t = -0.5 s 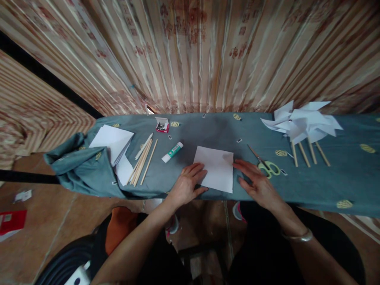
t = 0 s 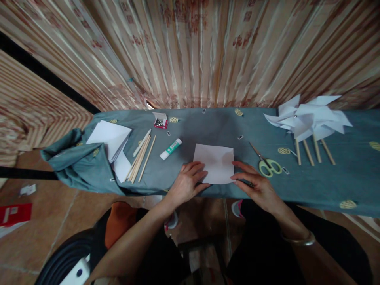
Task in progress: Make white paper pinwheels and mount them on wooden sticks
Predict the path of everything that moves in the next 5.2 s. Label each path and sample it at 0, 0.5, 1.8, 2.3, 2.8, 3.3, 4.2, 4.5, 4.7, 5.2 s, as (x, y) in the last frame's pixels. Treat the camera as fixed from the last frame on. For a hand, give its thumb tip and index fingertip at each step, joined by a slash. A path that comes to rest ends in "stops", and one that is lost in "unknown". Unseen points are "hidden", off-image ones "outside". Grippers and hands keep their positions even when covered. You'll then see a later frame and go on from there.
white square paper sheet: (214, 164) (208, 163) (205, 163) (205, 164) (207, 163) (208, 159) (210, 158) (208, 161) stops
left hand: (209, 186)/(208, 174) (204, 182)/(203, 162) (199, 182)/(200, 177) (199, 181)/(199, 177) (212, 187)/(210, 168) (216, 196)/(209, 168) (214, 194)/(212, 170) (203, 201)/(203, 180) (193, 210)/(195, 188) (201, 216)/(204, 209)
right hand: (236, 181)/(231, 181) (214, 156)/(212, 156) (202, 151)/(201, 152) (202, 150)/(201, 150) (202, 150)/(201, 150) (209, 164)/(211, 148) (218, 172)/(207, 168) (221, 172)/(210, 168) (221, 173)/(210, 168) (225, 163)/(224, 148)

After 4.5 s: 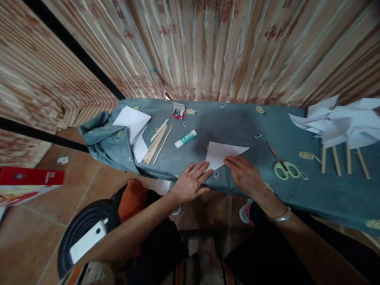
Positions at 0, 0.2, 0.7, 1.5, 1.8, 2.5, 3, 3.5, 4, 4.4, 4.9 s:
white square paper sheet: (220, 154) (219, 156) (219, 155) (217, 174) (228, 169) (225, 161) (222, 158) (221, 158) (221, 158) (221, 158) (224, 156)
left hand: (210, 191)/(212, 171) (200, 197)/(203, 178) (207, 203)/(210, 198) (213, 177)/(209, 174) (225, 168)/(220, 165) (214, 173)/(221, 172) (214, 174)/(221, 170) (213, 170)/(220, 161) stops
right hand: (232, 167)/(221, 161) (232, 167)/(221, 162) (237, 157)/(238, 143) (231, 200)/(225, 171) (248, 179)/(241, 162) (233, 172)/(226, 171) (228, 157)/(227, 159) (227, 156)/(227, 158) (227, 155)/(227, 158) (226, 155)/(227, 157) (223, 172)/(216, 166)

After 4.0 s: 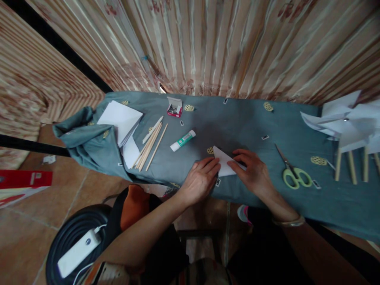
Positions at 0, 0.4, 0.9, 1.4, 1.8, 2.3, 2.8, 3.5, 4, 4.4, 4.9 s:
white square paper sheet: (224, 163) (224, 163) (227, 161) (227, 162) (227, 164) (227, 165) (225, 164) (220, 170) (224, 159) (230, 153) (226, 157)
left hand: (217, 177)/(223, 166) (217, 178)/(222, 167) (218, 178)/(220, 166) (217, 178)/(221, 167) (215, 176)/(220, 166) (215, 176)/(219, 166) (216, 178)/(220, 166) (216, 178)/(220, 166) (215, 178)/(222, 161) (213, 156)/(208, 142) (227, 156)/(221, 152)
right hand: (230, 160)/(230, 163) (229, 160)/(230, 161) (226, 181)/(218, 173) (227, 184)/(217, 175) (236, 185)/(224, 175) (254, 183)/(243, 173) (240, 167)/(228, 155) (220, 158)/(211, 150) (231, 163)/(229, 157) (244, 162)/(243, 161) (261, 166)/(259, 157)

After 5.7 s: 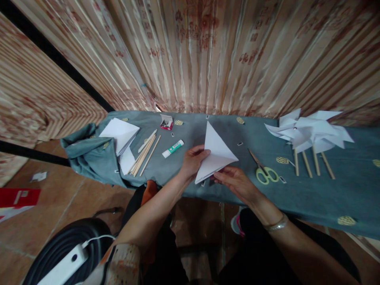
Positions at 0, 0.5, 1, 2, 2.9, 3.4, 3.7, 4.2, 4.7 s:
white square paper sheet: (215, 154) (218, 154) (224, 157) (219, 161) (207, 168) (208, 167) (208, 170) (212, 172) (211, 175)
left hand: (213, 150)/(210, 149) (216, 150)/(213, 148) (220, 155)/(216, 152) (214, 160)/(210, 149) (188, 179)/(198, 176) (190, 183)/(199, 179) (199, 188)/(203, 187) (204, 186)/(203, 177) (201, 178)/(199, 156)
right hand: (213, 174)/(211, 174) (218, 172)/(216, 168) (235, 157)/(231, 157) (228, 151)/(225, 153) (220, 187)/(208, 179) (218, 188)/(210, 185) (221, 190)/(213, 185) (251, 169)/(249, 159) (230, 186)/(217, 179)

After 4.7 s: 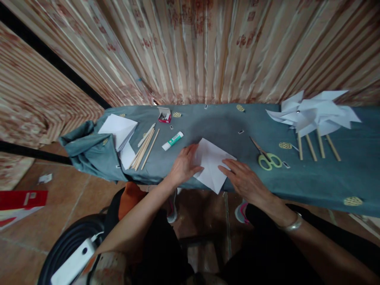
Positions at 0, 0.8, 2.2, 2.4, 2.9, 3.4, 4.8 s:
white square paper sheet: (212, 165) (216, 139) (191, 119) (186, 116) (176, 110) (178, 109) (201, 120)
green-handled scissors: (265, 156) (265, 156) (264, 157) (251, 157) (216, 156) (218, 174) (223, 166)
left hand: (202, 168)/(199, 146) (196, 140)/(195, 134) (196, 137)/(189, 137) (192, 137)/(184, 138) (185, 128)/(181, 127) (188, 125)/(183, 127) (207, 136)/(202, 138)
right hand: (232, 174)/(218, 168) (217, 161)/(220, 166) (269, 165)/(270, 160) (254, 166)/(253, 160) (217, 161)/(213, 158) (218, 174)/(212, 176) (220, 173)/(215, 171)

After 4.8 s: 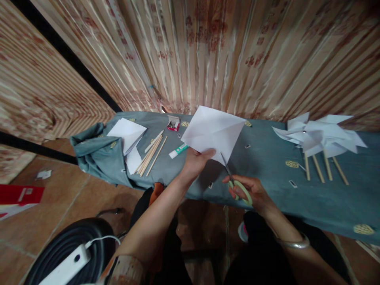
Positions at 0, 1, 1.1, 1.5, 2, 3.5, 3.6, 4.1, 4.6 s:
white square paper sheet: (213, 133) (214, 134) (215, 133) (218, 136) (219, 139) (223, 140) stops
left hand: (218, 149)/(212, 150) (220, 151)/(215, 149) (220, 151)/(215, 151) (223, 155)/(216, 150) (224, 158)/(217, 150) (227, 161)/(220, 153) (227, 161)/(220, 154) stops

